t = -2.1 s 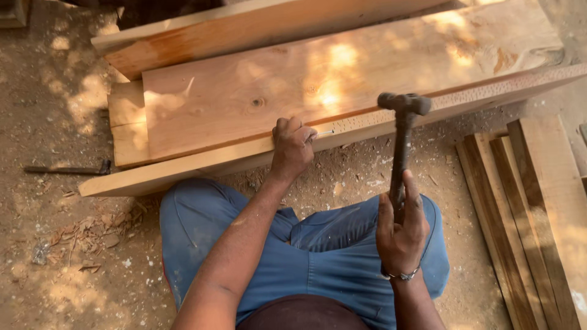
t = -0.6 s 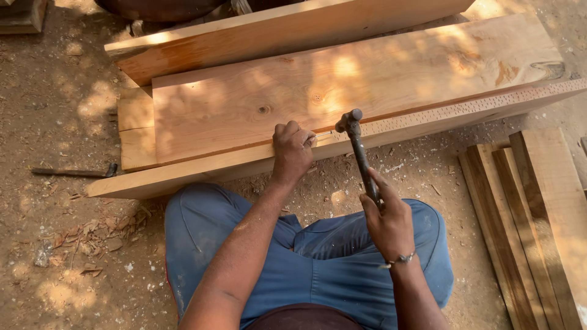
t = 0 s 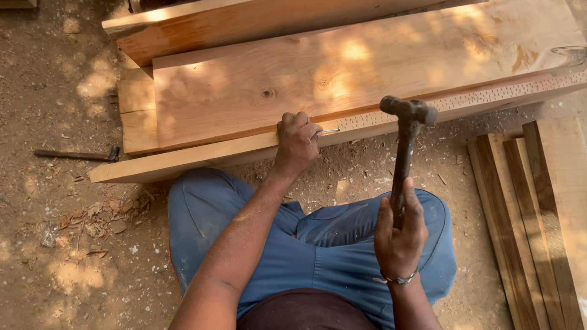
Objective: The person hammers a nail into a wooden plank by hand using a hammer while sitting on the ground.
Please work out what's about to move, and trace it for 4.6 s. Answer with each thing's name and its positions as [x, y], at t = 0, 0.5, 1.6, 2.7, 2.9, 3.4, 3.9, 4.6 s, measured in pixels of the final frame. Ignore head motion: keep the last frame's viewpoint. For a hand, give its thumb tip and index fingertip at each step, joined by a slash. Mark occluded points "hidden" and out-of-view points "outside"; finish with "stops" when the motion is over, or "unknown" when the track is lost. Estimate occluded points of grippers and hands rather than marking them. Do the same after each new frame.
ball-peen hammer: [405, 151] [376, 152] [392, 140] [365, 147] [373, 147] [348, 141] [360, 142] [347, 155]
steel nail: [328, 132] [324, 131] [317, 127] [315, 129] [313, 130] [311, 125] [307, 124] [310, 134]
left hand: [316, 133]/[318, 134] [310, 132]/[313, 134] [302, 128]/[307, 128] [303, 131]/[304, 131] [301, 131]/[303, 131] [301, 126]/[302, 127] [296, 129]/[298, 129] [296, 133]/[299, 136]
right hand: [385, 194]/[407, 170] [373, 195]/[387, 169] [377, 185]/[397, 162] [365, 199]/[378, 170] [366, 193]/[381, 168] [356, 192]/[364, 164] [359, 195]/[374, 166] [358, 204]/[367, 176]

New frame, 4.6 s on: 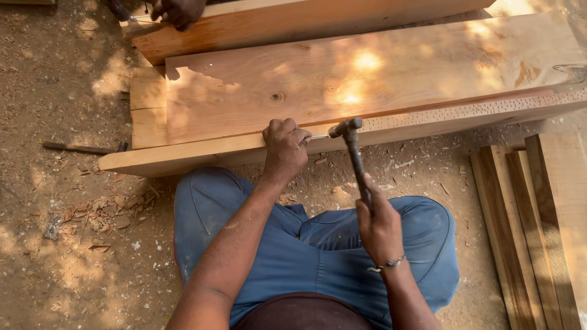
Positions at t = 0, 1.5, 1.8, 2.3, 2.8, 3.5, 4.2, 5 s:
ball-peen hammer: [355, 159] [360, 146] [370, 152] [344, 159] [337, 158] [339, 149] [352, 146] [341, 155]
steel nail: [318, 138] [303, 132] [305, 136] [302, 138] [294, 137] [293, 132] [284, 131] [292, 137]
left hand: [305, 136]/[308, 139] [292, 135]/[294, 136] [293, 137]/[295, 138] [291, 140]/[294, 141] [283, 137]/[286, 140] [280, 135]/[284, 136] [273, 135]/[276, 135] [278, 140]/[282, 141]
right hand: [364, 208]/[374, 180] [357, 194]/[369, 168] [363, 196]/[381, 173] [350, 204]/[359, 177] [346, 206]/[353, 179] [344, 195]/[353, 167] [344, 190]/[360, 164] [343, 197]/[354, 168]

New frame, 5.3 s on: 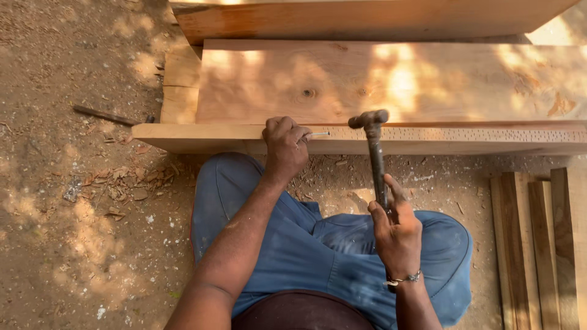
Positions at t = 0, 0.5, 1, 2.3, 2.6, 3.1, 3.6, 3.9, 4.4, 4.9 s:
ball-peen hammer: [376, 158] [377, 157] [375, 163] [392, 159] [389, 167] [406, 155] [396, 156] [362, 160] [391, 154] [386, 153]
steel nail: [318, 134] [318, 135] [321, 138] [341, 135] [328, 129] [308, 130] [310, 134] [308, 133] [304, 137] [302, 134]
left hand: [306, 136]/[310, 137] [304, 136]/[308, 136] [307, 139]/[310, 139] [327, 137]/[331, 137] [314, 130]/[317, 130] [296, 133]/[300, 134] [296, 134]/[301, 137] [295, 133]/[299, 135] [291, 136]/[294, 136] [288, 135]/[293, 136]
right hand: [368, 208]/[382, 181] [368, 205]/[385, 178] [366, 206]/[384, 181] [383, 206]/[402, 182] [382, 211]/[402, 184] [384, 206]/[410, 181] [375, 206]/[396, 183] [361, 210]/[374, 181] [373, 203]/[393, 176] [370, 200]/[388, 177]

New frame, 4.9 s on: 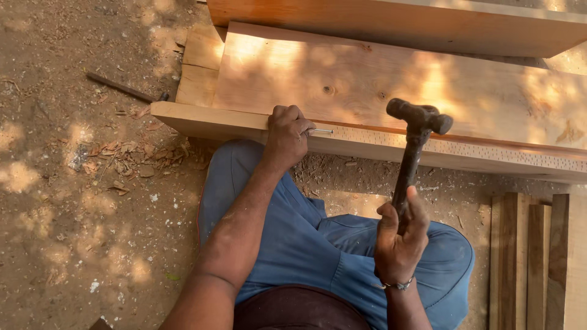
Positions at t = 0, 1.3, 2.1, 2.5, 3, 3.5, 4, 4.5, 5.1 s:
ball-peen hammer: [410, 159] [384, 160] [392, 168] [340, 163] [352, 153] [362, 146] [372, 146] [383, 158] [337, 148]
steel nail: [321, 130] [314, 130] [305, 130] [304, 135] [306, 130] [303, 125] [298, 125] [297, 131] [292, 127]
left hand: [307, 128]/[312, 130] [302, 127]/[305, 129] [292, 129]/[295, 129] [292, 130]/[295, 133] [296, 128]/[298, 130] [292, 124]/[293, 125] [286, 124]/[288, 125] [284, 129]/[286, 131] [281, 125]/[283, 126]
right hand: [387, 204]/[409, 183] [372, 204]/[391, 180] [381, 218]/[402, 193] [355, 210]/[365, 183] [356, 202]/[362, 186] [362, 192]/[367, 180] [365, 188]/[371, 177] [371, 194]/[379, 182] [350, 191]/[356, 183]

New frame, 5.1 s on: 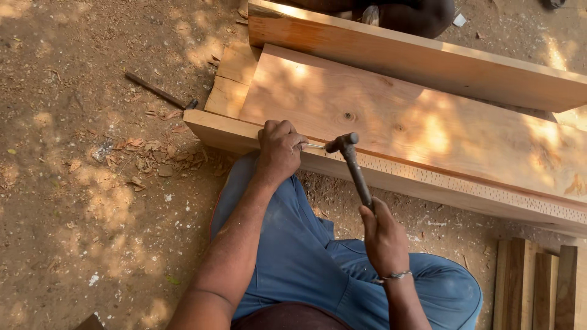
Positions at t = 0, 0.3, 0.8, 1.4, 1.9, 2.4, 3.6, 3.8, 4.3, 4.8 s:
ball-peen hammer: [355, 171] [363, 170] [351, 167] [387, 177] [361, 178] [347, 171] [345, 160] [370, 166] [355, 170] [337, 165]
steel nail: [314, 146] [317, 144] [310, 141] [314, 149] [308, 150] [305, 150] [301, 139] [301, 141] [297, 146] [296, 141]
left hand: [304, 142]/[306, 144] [308, 142]/[308, 143] [300, 140]/[304, 141] [301, 145]/[303, 147] [294, 144]/[298, 147] [290, 143]/[294, 145] [290, 136]/[293, 137] [288, 138]/[291, 140] [287, 142]/[287, 143] [285, 137]/[287, 138]
right hand: [364, 214]/[369, 208] [367, 210]/[375, 201] [358, 211]/[364, 203] [377, 213]/[384, 204] [364, 216]/[371, 206] [357, 214]/[361, 209] [355, 203]/[359, 199] [367, 202]/[369, 195] [357, 211]/[361, 203] [349, 206]/[355, 199]

